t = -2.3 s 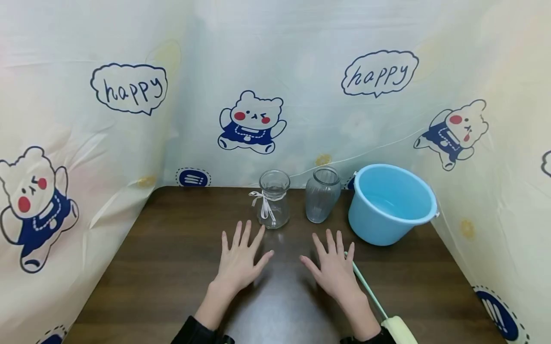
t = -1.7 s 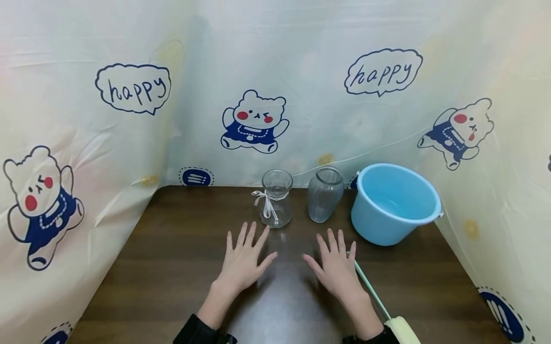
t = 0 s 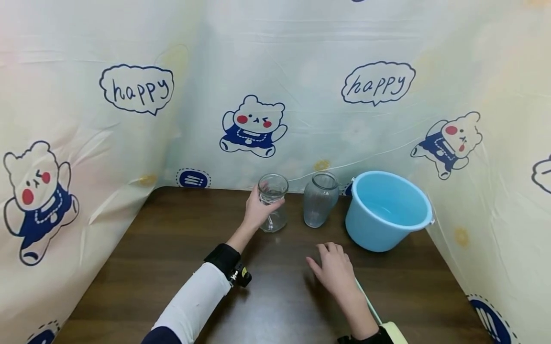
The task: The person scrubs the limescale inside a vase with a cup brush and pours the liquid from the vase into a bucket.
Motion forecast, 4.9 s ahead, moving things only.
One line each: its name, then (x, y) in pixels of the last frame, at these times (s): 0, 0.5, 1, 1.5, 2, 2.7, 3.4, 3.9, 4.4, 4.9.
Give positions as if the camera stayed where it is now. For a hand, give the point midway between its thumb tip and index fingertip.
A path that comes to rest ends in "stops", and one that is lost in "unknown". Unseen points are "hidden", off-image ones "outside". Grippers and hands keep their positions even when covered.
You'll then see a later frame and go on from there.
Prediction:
clear glass vase with white ribbon: (273, 204) (272, 218) (280, 236) (284, 242) stops
green-handled sponge cup brush: (376, 314) (376, 314) (376, 314) (376, 314) (376, 314) (376, 314) (376, 314) (376, 314) (374, 308) (371, 300)
left hand: (267, 191) (268, 205) (275, 224) (281, 230) (283, 233) (283, 234) (263, 236) (241, 233) stops
right hand: (305, 253) (305, 258) (305, 258) (304, 258) (304, 260) (310, 250) (340, 251) (341, 263) (345, 274) (342, 266)

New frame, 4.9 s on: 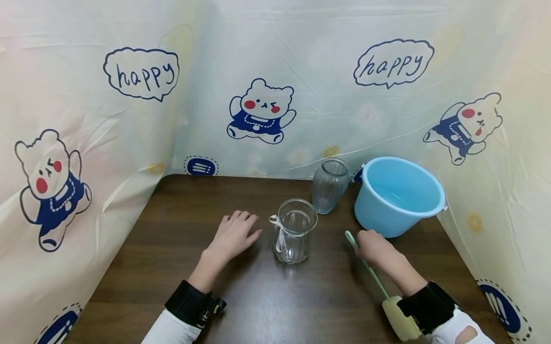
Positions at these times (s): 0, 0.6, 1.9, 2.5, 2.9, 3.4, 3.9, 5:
green-handled sponge cup brush: (381, 288) (366, 229) (313, 200) (307, 218) (307, 226) (307, 227) (308, 227) (302, 227)
left hand: (251, 226) (252, 228) (253, 233) (254, 233) (255, 234) (269, 232) (274, 227) (291, 224)
right hand: (352, 254) (356, 205) (312, 184) (304, 201) (303, 210) (304, 213) (305, 209) (292, 208)

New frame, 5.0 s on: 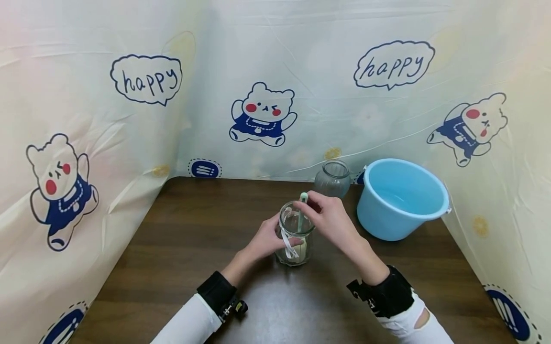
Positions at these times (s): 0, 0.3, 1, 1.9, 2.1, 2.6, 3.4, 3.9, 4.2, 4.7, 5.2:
green-handled sponge cup brush: (300, 227) (298, 223) (296, 223) (299, 213) (293, 222) (299, 209) (297, 217) (299, 215) stops
right hand: (291, 209) (290, 203) (288, 202) (291, 195) (286, 202) (292, 191) (287, 202) (290, 201) stops

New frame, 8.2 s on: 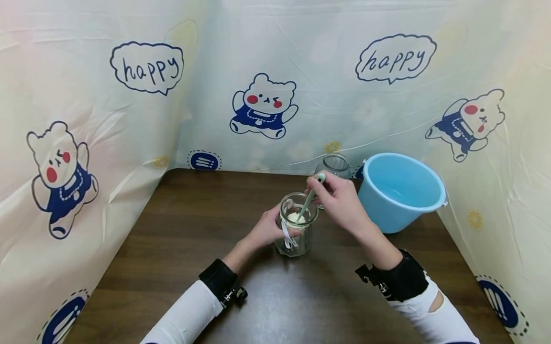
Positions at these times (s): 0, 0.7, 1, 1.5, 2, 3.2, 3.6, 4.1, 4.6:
green-handled sponge cup brush: (306, 204) (304, 204) (298, 212) (301, 205) (296, 213) (303, 202) (302, 200) (305, 198) (303, 203)
right hand: (299, 186) (298, 187) (292, 194) (292, 191) (289, 195) (296, 188) (295, 185) (296, 182) (292, 185)

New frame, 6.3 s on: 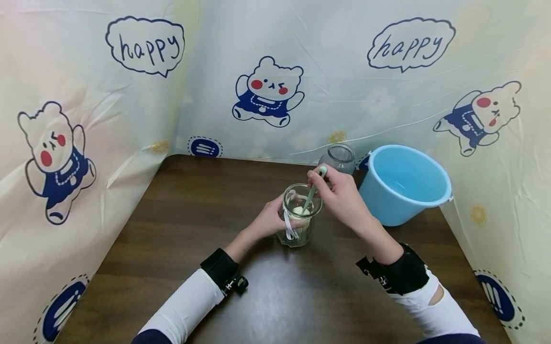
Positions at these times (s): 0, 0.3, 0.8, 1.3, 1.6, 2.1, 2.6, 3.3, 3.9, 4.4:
right hand: (302, 180) (298, 191) (304, 181) (300, 181) (293, 188) (298, 179) (295, 181) (293, 180) (295, 178) (295, 184)

